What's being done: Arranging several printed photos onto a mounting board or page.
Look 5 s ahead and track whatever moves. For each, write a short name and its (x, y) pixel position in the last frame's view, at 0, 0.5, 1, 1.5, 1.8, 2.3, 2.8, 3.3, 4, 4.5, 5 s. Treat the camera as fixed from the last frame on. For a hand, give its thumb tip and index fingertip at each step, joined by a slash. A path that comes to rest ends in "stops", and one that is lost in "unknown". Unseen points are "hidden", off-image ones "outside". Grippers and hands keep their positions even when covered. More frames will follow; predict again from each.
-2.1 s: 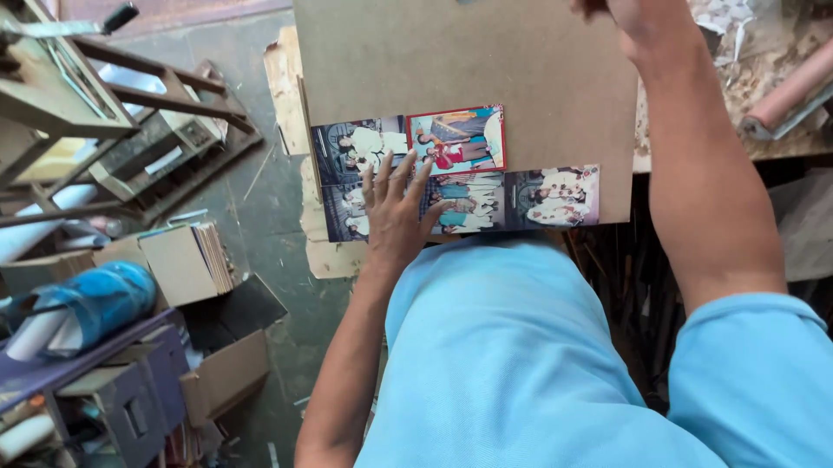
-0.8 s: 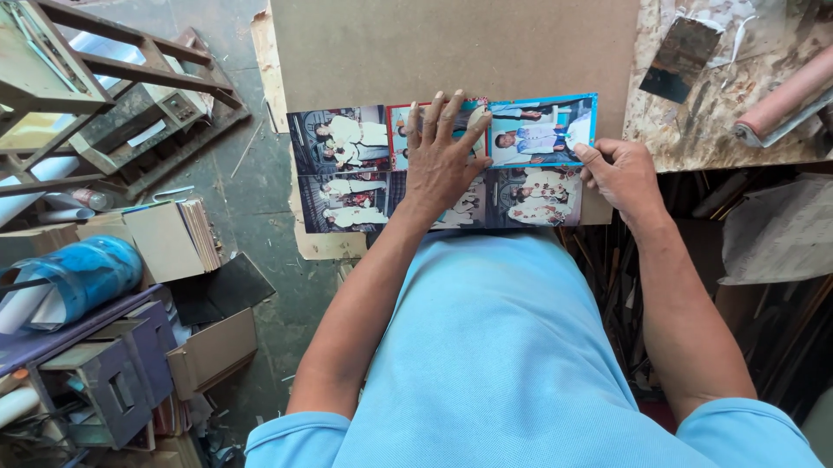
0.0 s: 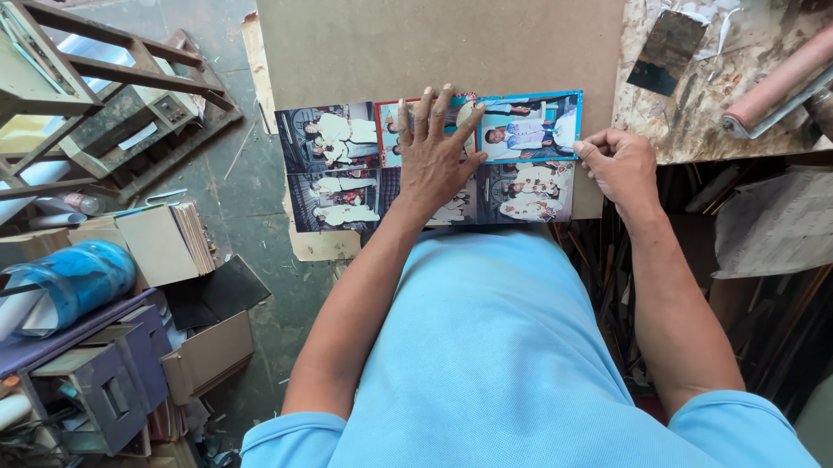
left hand: (488, 158)/(485, 109) (484, 156)/(480, 105) (477, 155)/(470, 109) (465, 147)/(470, 105) (467, 147)/(468, 103) (307, 182)/(270, 160) (307, 325)/(296, 323) (294, 332)/(296, 328) (295, 337)/(295, 331) (238, 220)/(231, 208) (248, 121)/(256, 126)
right hand: (577, 145)/(581, 151) (579, 143)/(583, 149) (577, 145)/(583, 152) (577, 144)/(586, 152) (577, 144)/(586, 152) (606, 81)/(610, 98) outside outside outside (332, 97)/(349, 109) (323, 77)/(331, 81)

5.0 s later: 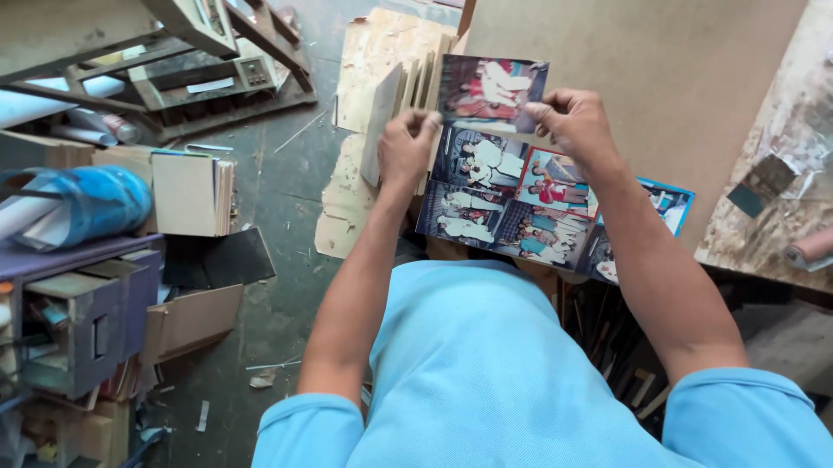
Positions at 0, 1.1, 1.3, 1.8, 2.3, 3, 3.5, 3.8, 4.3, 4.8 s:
blue-bordered family photo: hidden (686, 146) (686, 146) (679, 149) (695, 113) (592, 117) (588, 123) stops
dark photo with orange sari: hidden hidden hidden hidden hidden hidden (641, 41) (641, 41) (627, 55) (707, 143)
left hand: (437, 121)/(435, 126) (404, 135)/(399, 125) (337, 201)/(332, 193) (336, 277)/(327, 273) (336, 281)/(325, 275) (347, 290)/(334, 283) (347, 285)/(335, 277) (346, 284)/(333, 276) (346, 309)/(332, 302) (359, 321)/(347, 314)
right hand: (529, 110)/(530, 115) (590, 121)/(601, 124) (691, 136)/(715, 140) (667, 157)/(720, 157) (723, 118)/(735, 112) (625, 116)/(631, 111) (676, 89)/(670, 94) (643, 61)/(674, 55) (645, 66)/(659, 65) (726, 156)/(735, 162)

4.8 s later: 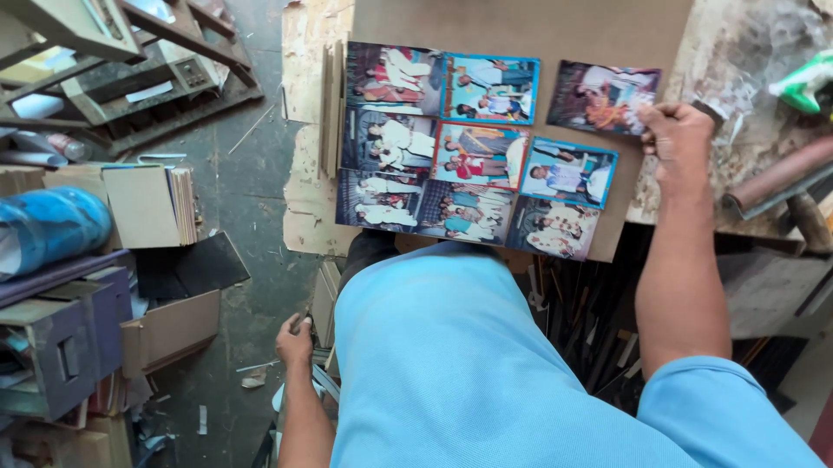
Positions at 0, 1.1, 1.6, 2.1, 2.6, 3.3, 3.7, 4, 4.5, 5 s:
dark photo with orange sari: (604, 97) (582, 114) stops
faded whitish group photo: hidden hidden hidden outside outside outside outside (406, 88) (379, 153) (315, 169)
left hand: (307, 319)/(296, 313) (307, 308)/(294, 301) (310, 316)/(297, 309) (316, 313)/(302, 304) (308, 305)/(294, 296) (310, 328)/(297, 322) (280, 293)/(270, 286) (363, 161)/(327, 109) (361, 203)/(328, 71) (332, 230)/(323, 106)
right hand: (642, 108)/(652, 113) (653, 40)/(651, 51) (655, 7)/(643, 22) outside/(636, 20) outside outside outside (482, 98)/(473, 107) (419, 182)/(412, 191) (404, 189)/(389, 194)

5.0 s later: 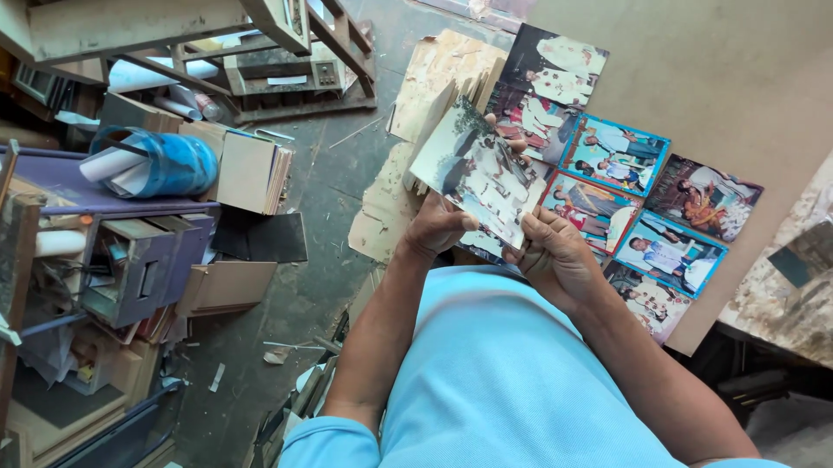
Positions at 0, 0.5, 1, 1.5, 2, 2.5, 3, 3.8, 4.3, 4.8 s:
faded whitish group photo: (478, 172) (515, 188) (539, 190) (688, 93) (645, 92) stops
dark photo of group in white: hidden hidden (471, 174) (425, 198) (418, 215) (465, 198) (480, 185) (518, 166) (539, 222) (539, 190)
left hand: (476, 226)/(488, 124) (508, 239)/(510, 159) (494, 237)/(488, 154) (387, 219)/(451, 174) (379, 242)/(438, 188) (431, 213)/(485, 176) (438, 197)/(490, 172) (477, 226)/(504, 160) (505, 218)/(500, 195) (511, 182)/(509, 181)
right hand: (531, 214)/(513, 214) (499, 259)/(541, 173) (553, 218)/(585, 175) (728, 90)/(733, 76) (668, 77)/(669, 68) (668, 87)/(685, 65) (679, 131)/(688, 127) (560, 192)/(552, 197) (590, 213)/(588, 208) (655, 170)/(676, 164)

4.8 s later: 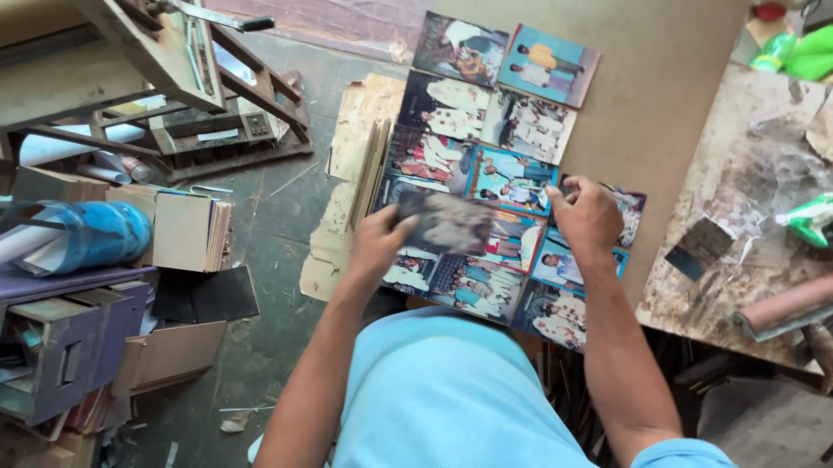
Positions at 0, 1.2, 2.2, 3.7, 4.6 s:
blue-bordered family photo: (513, 181) (645, 151) (618, 148) stops
dark photo of group in white: (444, 224) (459, 172) (521, 177) (528, 184) (528, 184)
left hand: (415, 220)/(416, 218) (429, 173)/(436, 175) (471, 170)/(470, 165) (473, 332)/(487, 257) (540, 211)/(517, 148)
right hand: (549, 191)/(567, 184) (679, 170)/(680, 177) (549, 190)/(552, 191) (555, 200)/(569, 187) (592, 211)/(639, 181)

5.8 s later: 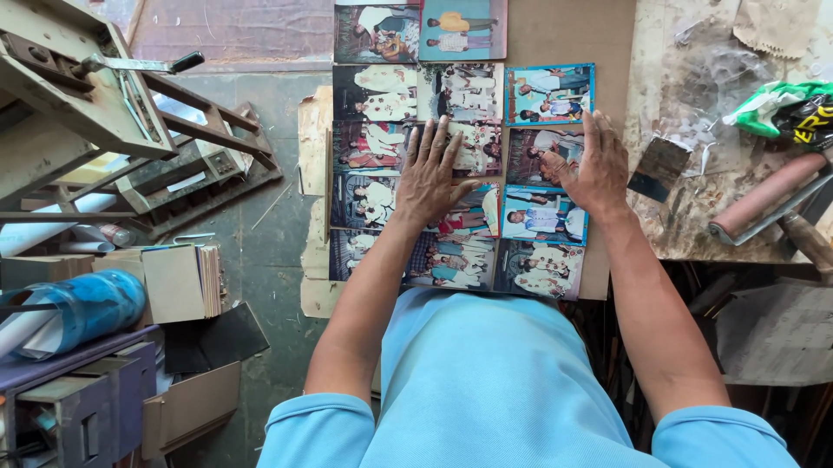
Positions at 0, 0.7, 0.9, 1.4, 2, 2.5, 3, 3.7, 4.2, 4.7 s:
left hand: (482, 186)/(458, 130) (477, 188)/(451, 132) (446, 203)/(406, 152) (346, 238)/(318, 221) (352, 241)/(320, 215) (352, 239)/(325, 211) (354, 242)/(325, 214) stops
right hand: (545, 158)/(589, 111) (549, 161)/(593, 112) (546, 166)/(590, 115) (551, 165)/(593, 118) (561, 167)/(600, 129) stops

